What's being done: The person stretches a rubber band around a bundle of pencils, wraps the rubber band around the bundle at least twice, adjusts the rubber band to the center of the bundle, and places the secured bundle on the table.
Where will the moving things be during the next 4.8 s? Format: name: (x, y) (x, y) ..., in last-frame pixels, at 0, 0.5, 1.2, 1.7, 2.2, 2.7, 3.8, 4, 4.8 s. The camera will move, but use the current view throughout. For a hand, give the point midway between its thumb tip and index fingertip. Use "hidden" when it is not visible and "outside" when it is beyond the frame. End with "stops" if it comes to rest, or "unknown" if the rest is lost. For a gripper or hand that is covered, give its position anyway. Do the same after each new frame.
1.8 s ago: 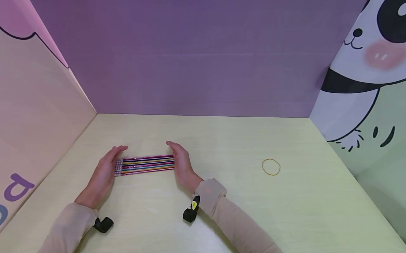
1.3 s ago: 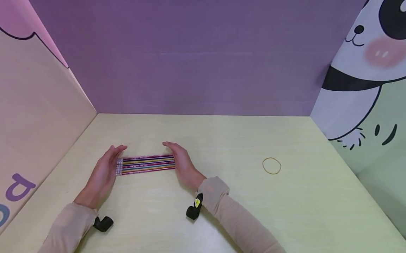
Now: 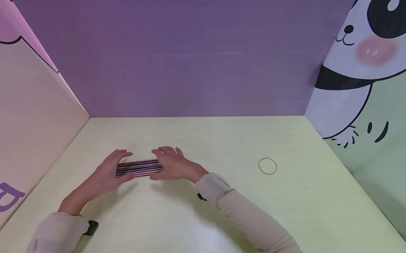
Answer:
bundle of colorful pencils: (138, 169) (141, 169) (143, 168) (144, 168) (143, 170) (141, 170) (171, 164) (176, 164) (205, 166)
left hand: (131, 163) (135, 169) (135, 170) (135, 169) (135, 172) (136, 170) (176, 170) (184, 171) (215, 172)
right hand: (148, 163) (150, 168) (150, 168) (150, 168) (151, 171) (149, 167) (185, 156) (186, 153) (198, 139)

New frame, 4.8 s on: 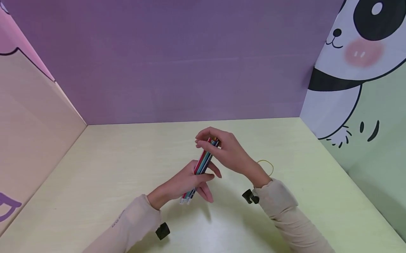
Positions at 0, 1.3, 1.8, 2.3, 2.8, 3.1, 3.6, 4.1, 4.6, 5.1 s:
bundle of colorful pencils: (200, 169) (202, 169) (197, 164) (193, 162) (192, 164) (193, 166) (193, 166) (197, 173) stops
left hand: (211, 176) (210, 170) (198, 155) (195, 155) (201, 158) (204, 161) (206, 163) (211, 170) stops
right hand: (193, 143) (206, 147) (202, 146) (196, 145) (187, 137) (188, 136) (190, 133) (184, 152) (195, 152) (202, 155)

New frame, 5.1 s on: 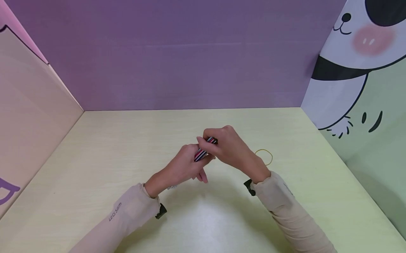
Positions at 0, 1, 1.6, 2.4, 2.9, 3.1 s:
bundle of colorful pencils: (195, 160) (191, 151) (189, 154) (190, 152) (194, 156) (194, 159)
left hand: (209, 157) (190, 151) (191, 152) (197, 153) (207, 157) (208, 159)
right hand: (202, 144) (197, 139) (194, 145) (197, 135) (204, 127) (199, 133)

